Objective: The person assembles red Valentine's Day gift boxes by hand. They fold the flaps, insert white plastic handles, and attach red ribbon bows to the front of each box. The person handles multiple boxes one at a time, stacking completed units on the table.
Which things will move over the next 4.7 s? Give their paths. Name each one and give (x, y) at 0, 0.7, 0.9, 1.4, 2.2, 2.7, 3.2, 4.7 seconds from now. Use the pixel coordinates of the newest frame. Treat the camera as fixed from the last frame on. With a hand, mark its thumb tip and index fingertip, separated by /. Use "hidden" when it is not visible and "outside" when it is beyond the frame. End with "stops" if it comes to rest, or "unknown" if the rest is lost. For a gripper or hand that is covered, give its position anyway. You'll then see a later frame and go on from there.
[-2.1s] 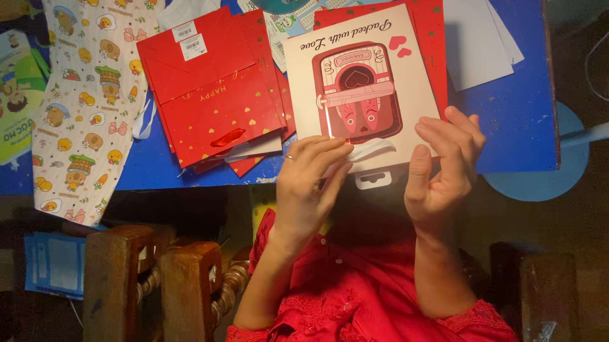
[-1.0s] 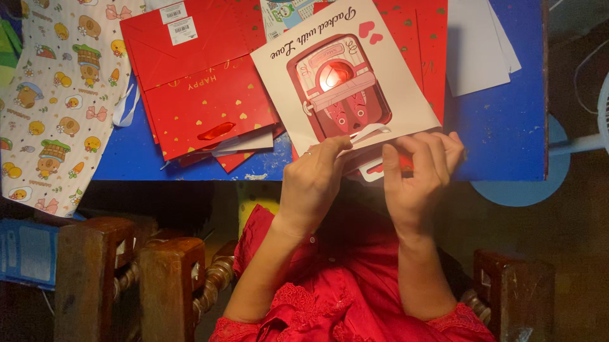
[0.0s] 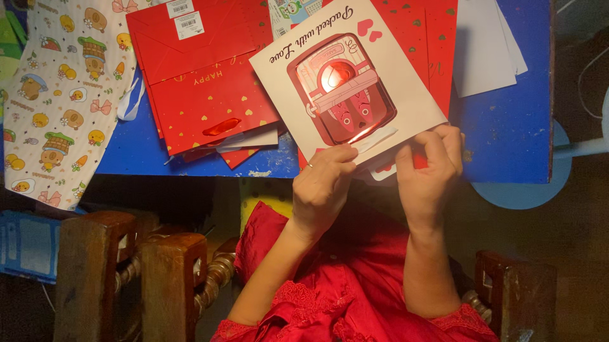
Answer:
cream "Packed with Love" gift bag: (346, 87) (336, 100) (336, 100) (337, 89) (401, 108) (404, 109) (403, 106) (197, 72)
left hand: (350, 163)/(348, 164) (337, 187)/(331, 183) (342, 183)/(334, 172) (311, 153)/(314, 142) (336, 194)/(342, 190) (318, 173)/(340, 143) (323, 176)/(340, 144) (277, 150)/(272, 125)
right hand: (404, 145)/(413, 139) (374, 160)/(376, 150) (373, 164)/(373, 151) (409, 168)/(425, 142) (395, 159)/(387, 153) (375, 160)/(374, 152) (357, 180)/(354, 163) (378, 168)/(375, 156)

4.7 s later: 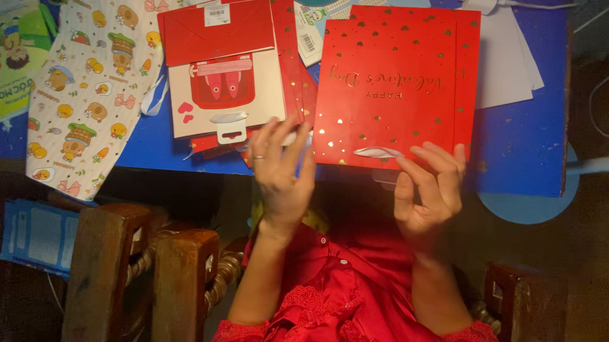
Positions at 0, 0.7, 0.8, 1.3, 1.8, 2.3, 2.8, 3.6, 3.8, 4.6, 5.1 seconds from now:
left hand: (303, 150)/(301, 126) (372, 152)/(368, 153) (374, 155)/(371, 153) (363, 162)/(363, 151) (381, 176)/(380, 152) (368, 173)/(371, 149) (392, 165)/(405, 145) (397, 159)/(408, 142) (398, 162)/(403, 150) (369, 165)/(368, 146) (381, 173)/(381, 164)
right hand: (404, 172)/(402, 160) (395, 157)/(399, 152) (396, 156)/(400, 152) (394, 168)/(394, 160) (390, 177)/(392, 159) (406, 174)/(410, 159) (425, 182)/(424, 174) (414, 156)/(425, 153) (416, 157)/(428, 154) (395, 170)/(401, 166) (387, 174)/(400, 170)

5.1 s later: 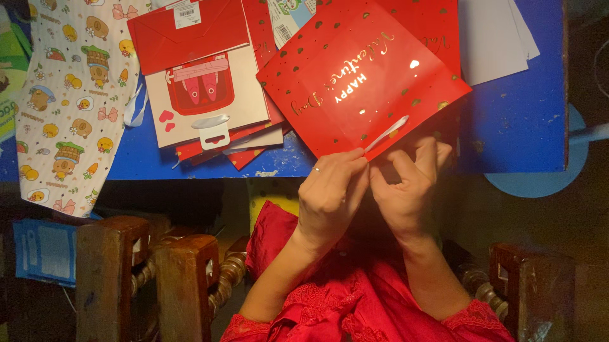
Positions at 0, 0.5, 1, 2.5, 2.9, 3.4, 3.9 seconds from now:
red "Happy Valentine's Day" gift bag: (360, 81) (360, 82) (351, 82) (343, 84) (343, 85) (343, 83) (343, 79)
left hand: (363, 168)/(361, 159) (364, 168)/(365, 158) (361, 162)/(354, 142) (358, 159)/(353, 161) (363, 169)/(357, 160) (358, 169)/(359, 150) (349, 162)/(354, 144)
right hand: (373, 166)/(386, 161) (370, 168)/(376, 161) (391, 144)/(394, 135) (379, 149)/(381, 147) (379, 157)/(376, 141) (388, 157)/(386, 147) (374, 166)/(376, 156)

